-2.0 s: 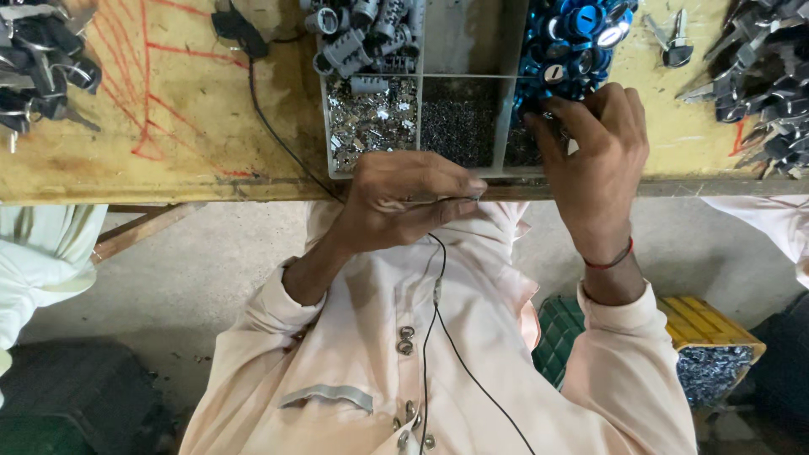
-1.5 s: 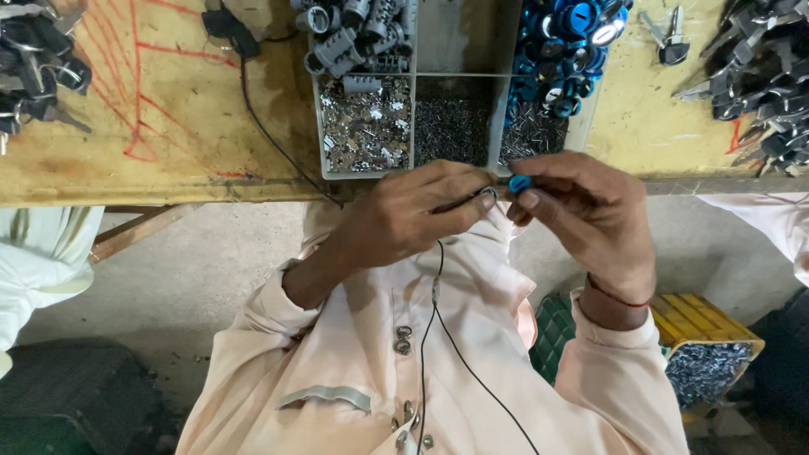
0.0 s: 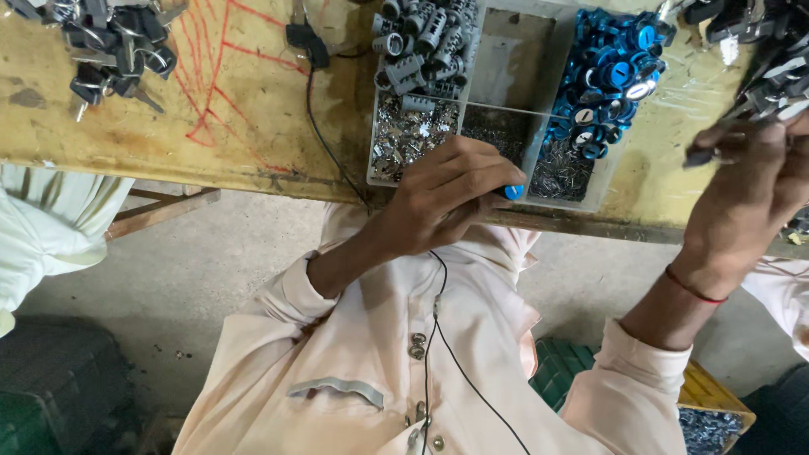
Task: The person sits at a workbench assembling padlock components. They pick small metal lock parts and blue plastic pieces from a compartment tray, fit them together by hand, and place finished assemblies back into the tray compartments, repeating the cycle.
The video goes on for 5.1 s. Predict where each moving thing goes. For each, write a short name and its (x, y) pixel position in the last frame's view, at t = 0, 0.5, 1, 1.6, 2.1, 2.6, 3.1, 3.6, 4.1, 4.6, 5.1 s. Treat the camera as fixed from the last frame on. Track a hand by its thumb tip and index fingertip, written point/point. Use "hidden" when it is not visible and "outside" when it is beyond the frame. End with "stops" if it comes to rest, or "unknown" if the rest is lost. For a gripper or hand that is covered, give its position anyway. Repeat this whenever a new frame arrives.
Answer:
pair of black-headed keys on a ring: (702, 153) (565, 235) (556, 232) (546, 228) (576, 209) (605, 190) (632, 173) stops
blue lock cap: (513, 191) (517, 224) hidden hidden (523, 224) (579, 183) (644, 137) stops
left hand: (510, 200)/(517, 175) (499, 225)/(522, 202) (493, 253)/(511, 240) (501, 233)/(526, 205) (511, 242)/(542, 220) (462, 196)/(462, 157) (415, 167)/(409, 164) (408, 172)/(399, 165) (413, 174)/(413, 160) (410, 166)/(410, 147) (410, 158)/(408, 145)
right hand: (771, 130)/(765, 120) (539, 232)/(558, 220) (559, 271)/(513, 200) (546, 229)/(527, 199) (533, 255)/(520, 188) (652, 173)/(698, 146) (481, 177)/(489, 169) (482, 171)/(487, 163) (490, 171)/(499, 157) (493, 168)/(497, 156) (498, 169)/(506, 159)

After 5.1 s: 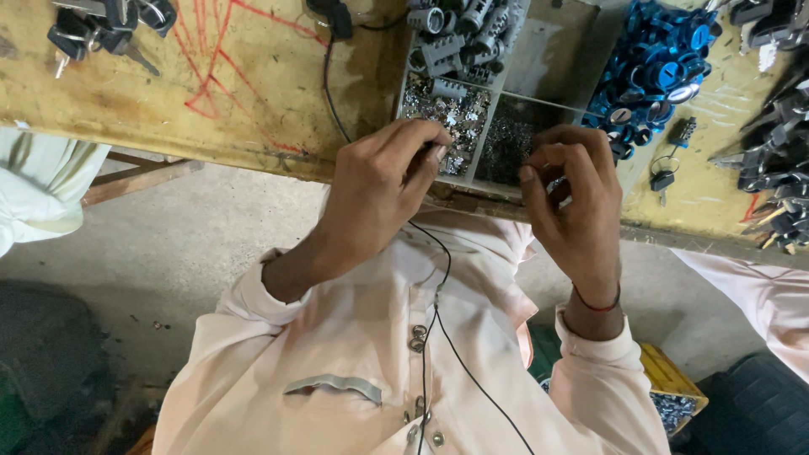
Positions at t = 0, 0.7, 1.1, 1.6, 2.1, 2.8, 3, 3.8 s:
tiny silver metal plate: hidden hidden (448, 136) (426, 165) (534, 203) (525, 199) (521, 199) hidden
left hand: (441, 152)/(441, 137) (445, 161)/(454, 144) (441, 158)/(449, 143) (441, 169)/(435, 153) (518, 208)/(534, 193) (517, 213)/(518, 191) (513, 202)/(512, 187) (513, 201)/(512, 186)
right hand: (527, 169)/(539, 159) (528, 169)/(539, 161) (528, 166)/(539, 158) (531, 169)/(544, 161) (542, 205)/(529, 196) (529, 204)/(545, 191) (532, 193)/(540, 186) (604, 175)/(613, 175)

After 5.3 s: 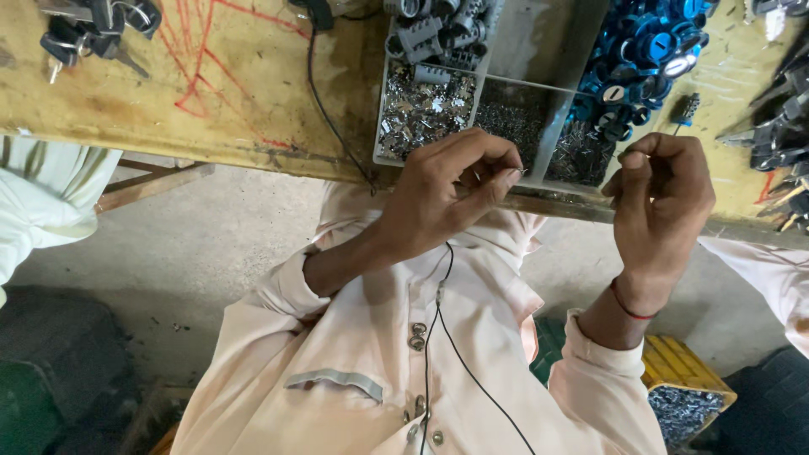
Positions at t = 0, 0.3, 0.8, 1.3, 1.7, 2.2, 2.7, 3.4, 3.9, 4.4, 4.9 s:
tiny silver metal plate: (521, 172) (518, 176) (525, 178) (520, 181) (522, 185) (519, 188) (522, 192) hidden hidden hidden hidden
left hand: (514, 177)/(511, 165) (512, 181)/(509, 168) (512, 179)/(521, 170) (509, 183)/(514, 171) (509, 187)/(516, 175) (504, 191)/(512, 179) (508, 194)/(514, 183) (490, 221)/(497, 210) (470, 208)/(475, 199) (469, 207)/(474, 200) (475, 205)/(482, 198)
right hand: (633, 149)/(637, 159) (626, 146)/(633, 153) (535, 180)/(544, 181) (540, 183)/(544, 181) (539, 187)/(536, 188) (538, 192)/(536, 190) (536, 195)/(541, 191) (525, 212)/(521, 204) (535, 73)/(519, 41) (513, 75)/(515, 61) (466, 55)/(469, 33)

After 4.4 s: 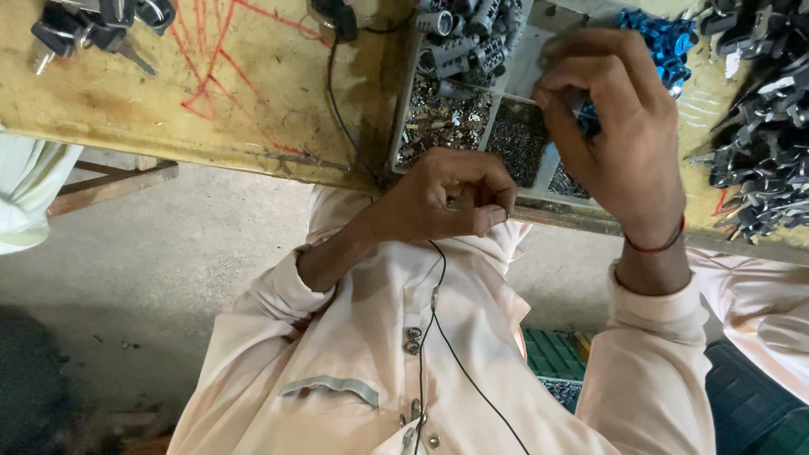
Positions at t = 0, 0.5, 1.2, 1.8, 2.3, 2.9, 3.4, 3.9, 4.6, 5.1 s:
grey lock cylinder: hidden hidden hidden hidden (525, 211) (513, 212) (517, 220) (535, 232) (540, 223) (543, 217)
left hand: (497, 216)/(501, 209) (503, 215)/(507, 207) (500, 225)/(506, 216) (485, 272)/(491, 263) (509, 223)/(507, 218) (513, 214)/(497, 208) (506, 220)/(493, 216) (531, 249)/(536, 221) (527, 242)/(542, 231) (523, 237)/(527, 229)
right hand: (547, 97)/(557, 86) (503, 77)/(514, 58) (480, 104)/(491, 73) (432, 92)/(439, 58) (519, 218)/(527, 192) (534, 221)/(528, 198) (532, 218)/(532, 206) (527, 232)/(545, 208) (587, 156)/(593, 161) (553, 223)/(551, 212)

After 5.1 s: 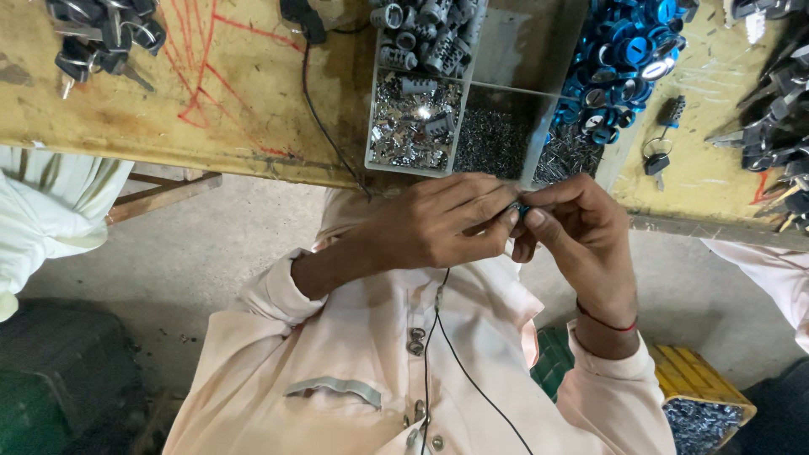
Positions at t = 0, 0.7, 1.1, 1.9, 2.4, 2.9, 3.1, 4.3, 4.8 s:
pair of black-headed keys on a ring: (655, 162) (655, 162) (729, 180) (543, 212) (522, 207) (519, 207) (558, 242) hidden hidden
grey lock cylinder: (674, 110) (674, 110) hidden hidden hidden (497, 164) (546, 280) hidden hidden
blue lock cap: (670, 123) (670, 123) (709, 153) (534, 183) (518, 173) (492, 155) (553, 261) hidden hidden
grey lock cylinder: (513, 207) hidden hidden hidden (486, 205) (487, 207) hidden hidden hidden
blue lock cap: (523, 211) (513, 220) (517, 203) (511, 215) (498, 206) (508, 227) (513, 237) hidden hidden
left hand: (495, 230)/(494, 221) (511, 228)/(523, 202) (497, 202)/(525, 181) (503, 229)/(514, 185) (497, 222)/(503, 186) (499, 229)/(507, 199) (476, 244)/(478, 238) (406, 147)/(404, 139) (416, 151)/(404, 134)
right hand: (532, 214)/(531, 203) (671, 207)/(667, 175) (721, 183)/(745, 172) (532, 222)/(577, 221) (545, 212)/(547, 207) (475, 224)/(525, 174) (547, 271)/(576, 196) (497, 157)/(496, 145) (486, 161)/(496, 150)

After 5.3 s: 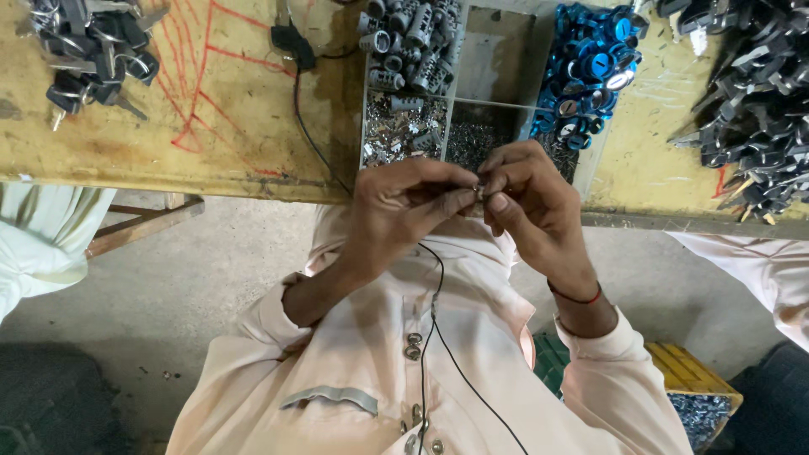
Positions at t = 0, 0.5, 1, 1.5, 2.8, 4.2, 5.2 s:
left hand: (465, 194)/(467, 177) (487, 205)/(499, 193) (487, 210)/(496, 200) (483, 200)/(490, 189) (480, 206)/(487, 203) (467, 208)/(464, 207) (490, 229)/(500, 216)
right hand: (496, 194)/(495, 190) (507, 203)/(505, 196) (507, 207)/(512, 180) (531, 195)/(535, 184) (497, 211)/(517, 201) (499, 199)/(489, 184) (565, 146)/(570, 141)

